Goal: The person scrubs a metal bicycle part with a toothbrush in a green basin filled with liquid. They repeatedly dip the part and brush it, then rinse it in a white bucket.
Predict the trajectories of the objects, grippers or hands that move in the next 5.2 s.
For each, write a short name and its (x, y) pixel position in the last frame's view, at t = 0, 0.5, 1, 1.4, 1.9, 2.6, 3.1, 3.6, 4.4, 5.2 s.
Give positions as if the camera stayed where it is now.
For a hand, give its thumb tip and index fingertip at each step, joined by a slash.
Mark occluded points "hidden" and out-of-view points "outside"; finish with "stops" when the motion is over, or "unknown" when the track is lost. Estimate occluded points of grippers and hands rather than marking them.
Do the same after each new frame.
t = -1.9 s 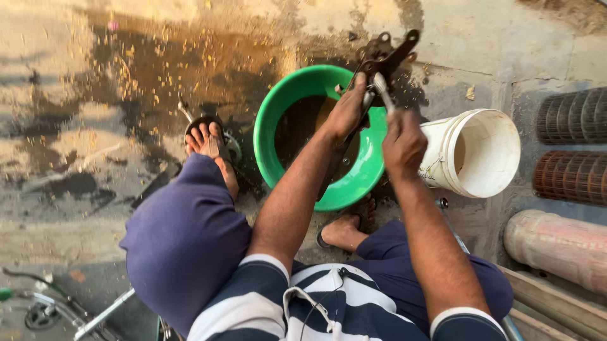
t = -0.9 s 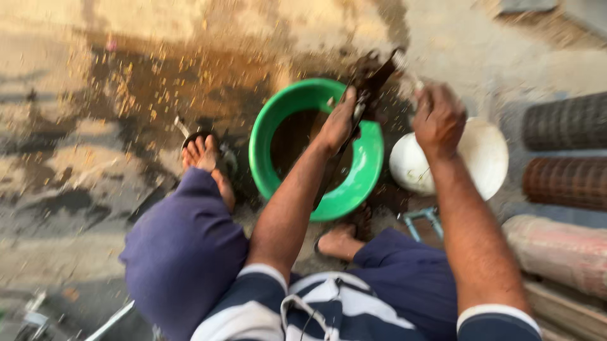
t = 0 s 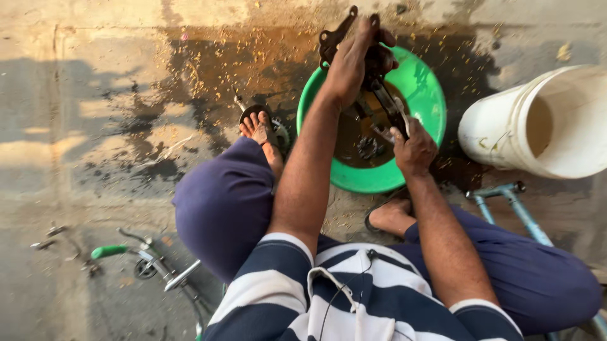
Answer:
metal bicycle kickstand: (373, 81) (360, 113) (377, 106) (370, 104) (375, 90) stops
white and orange toothbrush: (404, 118) (397, 128) (381, 158) (373, 161) (376, 109) (381, 109) (392, 110) (389, 142) (386, 117) (399, 105)
left hand: (360, 24)/(390, 47) (366, 47)/(365, 88) (373, 55)/(376, 28) (329, 55)/(361, 27) (322, 51)/(385, 41) (338, 47)/(382, 35) (367, 41)/(370, 27) (348, 45)/(364, 39) (350, 62)/(383, 71) (352, 62)/(383, 79)
right hand: (391, 130)/(404, 121) (392, 133)/(400, 125) (381, 162)/(390, 159) (380, 168)/(378, 166) (381, 118)/(382, 114) (382, 118)/(386, 117) (390, 122)/(391, 121) (395, 155)/(396, 150) (389, 115)/(392, 110) (404, 126)/(406, 116)

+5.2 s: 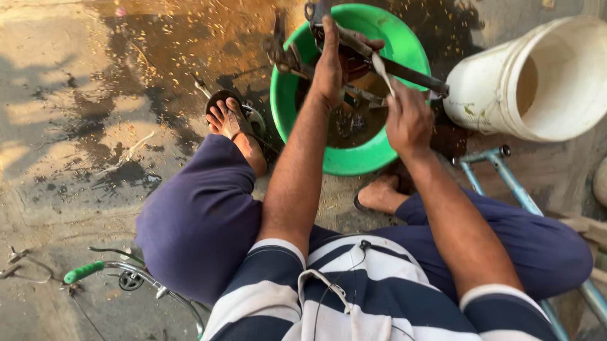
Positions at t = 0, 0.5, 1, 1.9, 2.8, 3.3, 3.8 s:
metal bicycle kickstand: (358, 59) (351, 86) (360, 79) (384, 72) (370, 83) (363, 78) (372, 78)
white and orange toothbrush: (386, 78) (374, 107) (369, 81) (402, 50) (412, 43) (395, 109) (416, 69)
left hand: (326, 33)/(364, 47) (351, 43)/(349, 38) (365, 50)/(371, 49) (391, 71)/(391, 48) (388, 73)/(380, 41) (366, 68)/(363, 47) (356, 39)/(384, 52)
right hand: (394, 101)/(396, 89) (374, 122)/(378, 117) (372, 97)/(373, 94) (423, 36)/(423, 47) (415, 64)/(420, 66) (403, 121)/(400, 114) (420, 86)/(421, 73)

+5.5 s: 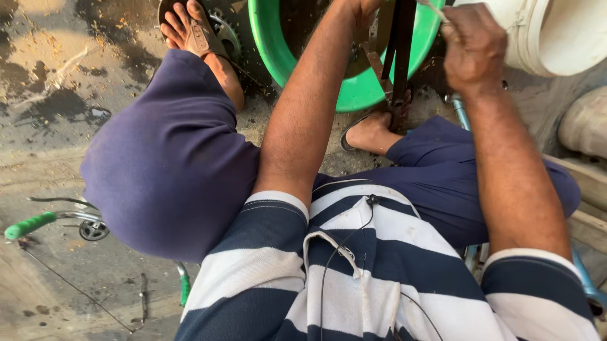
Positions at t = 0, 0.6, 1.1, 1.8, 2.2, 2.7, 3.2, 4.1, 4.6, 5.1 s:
metal bicycle kickstand: (400, 28) outside outside outside outside outside outside (369, 28) (371, 39) (336, 19)
white and orange toothbrush: (436, 11) (392, 52) outside outside outside outside outside (387, 53) (386, 76) (361, 48)
right hand: (453, 46)/(443, 35) (394, 54)/(397, 53) (387, 13)/outside (418, 24)/outside outside outside outside (399, 75)/(391, 65) (400, 86)/(397, 73) (374, 65)/(366, 57)

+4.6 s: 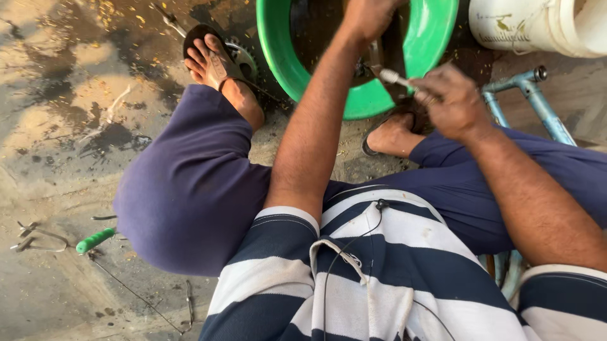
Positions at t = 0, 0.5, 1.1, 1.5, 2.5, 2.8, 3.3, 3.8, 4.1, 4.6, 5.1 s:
metal bicycle kickstand: (391, 43) (356, 25) outside outside outside outside (362, 8) (367, 11) (369, 13) (371, 3) outside
white and orange toothbrush: (404, 82) (384, 50) (366, 59) (366, 54) (393, 14) (385, 33) (378, 41) (371, 67) (372, 61) (354, 69) (358, 51)
right hand: (420, 92)/(415, 79) (398, 66)/(389, 58) (389, 46)/(379, 39) (381, 51)/(369, 45) (403, 31)/(393, 21) (400, 51)/(387, 38) (391, 68)/(383, 56) (376, 72)/(373, 68) (385, 73)/(378, 67) (377, 64)/(363, 59) (358, 55)/(356, 46)

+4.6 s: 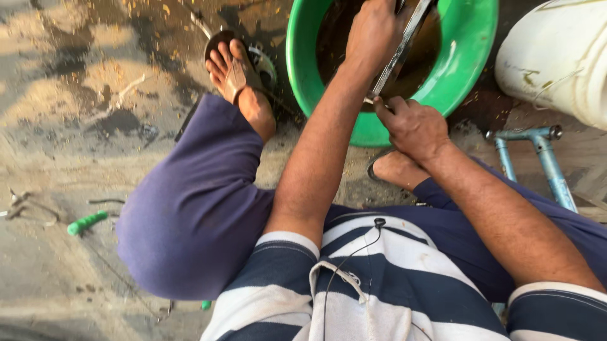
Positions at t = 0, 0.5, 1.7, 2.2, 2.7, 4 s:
metal bicycle kickstand: (406, 38) (400, 8) outside (435, 8) (438, 2) (403, 1)
white and orange toothbrush: (377, 103) (384, 85) (427, 68) (442, 41) (480, 28) (421, 88)
left hand: (408, 5)/(396, 0) (388, 17)/(387, 10) outside outside outside outside
right hand: (402, 102)/(389, 94) (383, 89)/(383, 80) (401, 81)/(397, 77) (474, 50)/(462, 35) (480, 5)/(480, 4) (429, 77)/(431, 67)

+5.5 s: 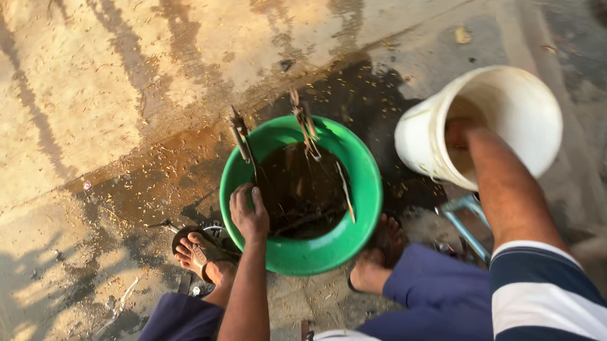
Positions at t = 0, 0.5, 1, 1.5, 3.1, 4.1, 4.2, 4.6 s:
left hand: (254, 191)/(249, 188) (243, 191)/(242, 190) (274, 207)/(266, 198) (212, 267)/(198, 263) (327, 214)/(323, 182) (306, 201)/(300, 169) (309, 197)/(304, 166) (324, 190)/(325, 155)
right hand: (443, 142)/(448, 140) (421, 148)/(424, 152) (489, 123)/(476, 118) (368, 174)/(365, 164) unknown

